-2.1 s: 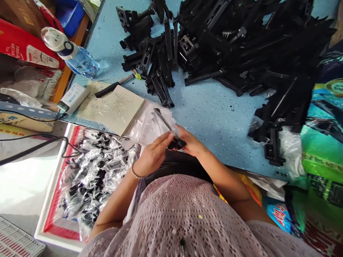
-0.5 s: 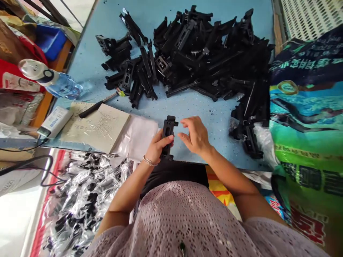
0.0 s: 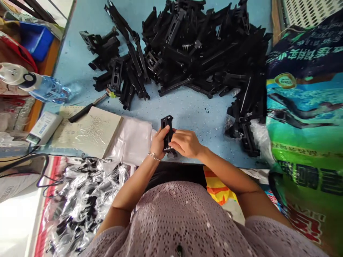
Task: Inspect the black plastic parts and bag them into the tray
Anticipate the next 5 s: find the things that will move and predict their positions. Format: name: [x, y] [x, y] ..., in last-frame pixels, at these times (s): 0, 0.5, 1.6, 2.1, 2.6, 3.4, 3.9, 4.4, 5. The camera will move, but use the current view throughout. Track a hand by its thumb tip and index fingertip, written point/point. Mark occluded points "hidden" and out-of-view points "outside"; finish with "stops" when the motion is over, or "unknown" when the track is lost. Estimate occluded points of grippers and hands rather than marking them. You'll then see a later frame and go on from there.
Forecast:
black plastic part: [167, 134] [206, 144] stops
black plastic part: hidden [167, 91] [187, 138] [192, 146] stops
black plastic part: hidden hidden [175, 60] [158, 121] [162, 125] [152, 116] [154, 118] [168, 115] [178, 147]
left hand: [165, 126]/[165, 129] [175, 123]/[166, 113] [175, 129]/[170, 124] [157, 113]/[158, 118] [158, 116]/[162, 124] [153, 115]/[156, 111] [142, 103]/[157, 101] [163, 128]/[158, 130] [173, 132]/[166, 123]
right hand: [162, 144]/[167, 146] [168, 99]/[166, 98] [172, 73]/[170, 65] [163, 115]/[165, 116] [159, 150]/[168, 146] [158, 142]/[165, 147] [160, 132]/[165, 144] [174, 112]/[176, 125] [178, 89]/[174, 89]

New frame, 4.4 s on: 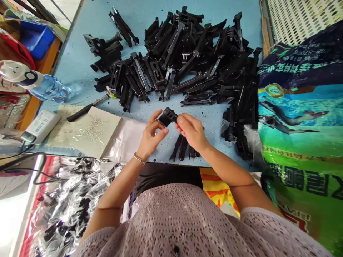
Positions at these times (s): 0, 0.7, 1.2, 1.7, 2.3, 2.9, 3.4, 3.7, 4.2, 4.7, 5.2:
black plastic part: [168, 118] [180, 138] stops
black plastic part: hidden [184, 93] [159, 122] [154, 125] [171, 139] stops
black plastic part: hidden hidden hidden hidden [174, 97] [159, 136] [158, 135] [161, 138] [157, 141] [151, 135] [160, 141]
left hand: [162, 130]/[157, 132] [171, 134]/[164, 125] [160, 119]/[152, 105] [149, 121]/[151, 128] [161, 127]/[156, 109] [151, 124]/[154, 125] [153, 124]/[157, 125] [159, 131]/[155, 121] [155, 129]/[156, 125] [143, 124]/[149, 129] [151, 135]/[149, 126]
right hand: [173, 115]/[174, 127] [176, 94]/[173, 94] [158, 107]/[163, 110] [158, 128]/[162, 131] [171, 94]/[165, 96] [156, 114]/[160, 118] [160, 123]/[165, 124] [160, 116]/[165, 131] [156, 119]/[165, 130] [153, 150]/[160, 159] [189, 90]/[189, 83]

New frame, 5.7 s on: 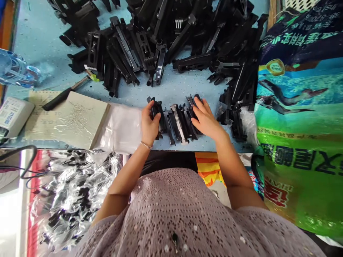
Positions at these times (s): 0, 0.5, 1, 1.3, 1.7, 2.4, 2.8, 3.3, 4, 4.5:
black plastic part: [169, 127] [169, 127] [169, 127] [169, 127] [169, 127] [169, 127] [169, 127] [169, 127] [168, 129] [123, 123]
black plastic part: [157, 116] [151, 125] [141, 113] [131, 115] [129, 138] [126, 129] [74, 182] hidden hidden hidden
clear plastic bag: hidden [118, 128] [125, 129] [119, 130] [111, 132] [121, 129] [69, 183] hidden hidden hidden
left hand: [153, 115]/[147, 104] [131, 130]/[125, 126] [117, 129]/[117, 131] [102, 137]/[110, 132] [111, 147]/[116, 134] [136, 163]/[146, 153] [91, 197]/[93, 188] [99, 181]/[97, 182] [116, 137]/[112, 137] [107, 139]/[109, 139]
right hand: [187, 120]/[183, 108] [155, 132]/[150, 129] [139, 129]/[133, 127] [129, 128]/[128, 128] [131, 142]/[131, 142] [137, 141]/[137, 131] [111, 189]/[103, 182] [150, 145]/[148, 142] [170, 135]/[170, 128] [120, 133]/[125, 136]

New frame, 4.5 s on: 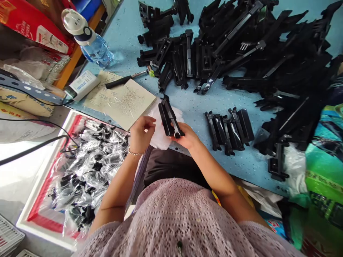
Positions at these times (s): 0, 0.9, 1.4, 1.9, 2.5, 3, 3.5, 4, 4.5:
black plastic part: [215, 131] [215, 131] [215, 131] [215, 130] [203, 123] [178, 117] [178, 118] [177, 115] [178, 138]
black plastic part: [169, 117] [144, 134] hidden hidden hidden hidden hidden hidden hidden
clear plastic bag: [161, 127] [142, 132] hidden hidden hidden hidden hidden hidden hidden
left hand: [148, 126]/[149, 127] [153, 166]/[163, 155] [121, 184]/[118, 182] [130, 172]/[126, 175] [160, 125]/[153, 125] [153, 127]/[155, 124] [164, 130]/[158, 125] [147, 121]/[148, 120] [144, 127]/[153, 112]
right hand: [165, 124]/[164, 129] [157, 152]/[153, 147] [156, 148]/[155, 146] [205, 137]/[203, 133] [198, 135]/[194, 136] [173, 128]/[171, 132] [173, 128]/[170, 131] [172, 126]/[167, 126] [177, 148]/[174, 152]

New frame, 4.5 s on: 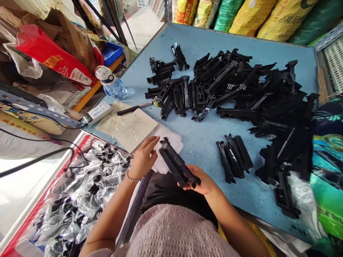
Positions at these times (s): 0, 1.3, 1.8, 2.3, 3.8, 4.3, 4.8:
black plastic part: [229, 161] [229, 161] [229, 161] [228, 162] [171, 145] [173, 158] [179, 148]
clear plastic bag: hidden [160, 147] [160, 147] [160, 147] hidden [162, 145] [175, 144]
right hand: [176, 174]/[173, 177] [169, 166]/[169, 164] [167, 169]/[167, 168] [229, 166]/[228, 163] [170, 155]/[170, 153] [169, 163]/[169, 148] unknown

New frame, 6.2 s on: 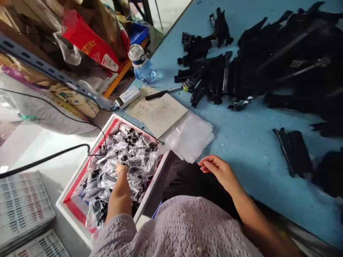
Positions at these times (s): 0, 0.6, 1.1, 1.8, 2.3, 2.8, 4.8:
black plastic part: [294, 152] [289, 148] [266, 156] [202, 135] [222, 130] [203, 138] hidden
clear plastic bag: [190, 136] [190, 136] [190, 136] [199, 143] [197, 138] [195, 140] hidden
right hand: [197, 162]/[195, 163] [298, 158]/[304, 152] [280, 151]/[267, 145] [214, 141]/[198, 140] [217, 136]/[210, 137] [206, 150]/[202, 139] [200, 150]/[199, 146]

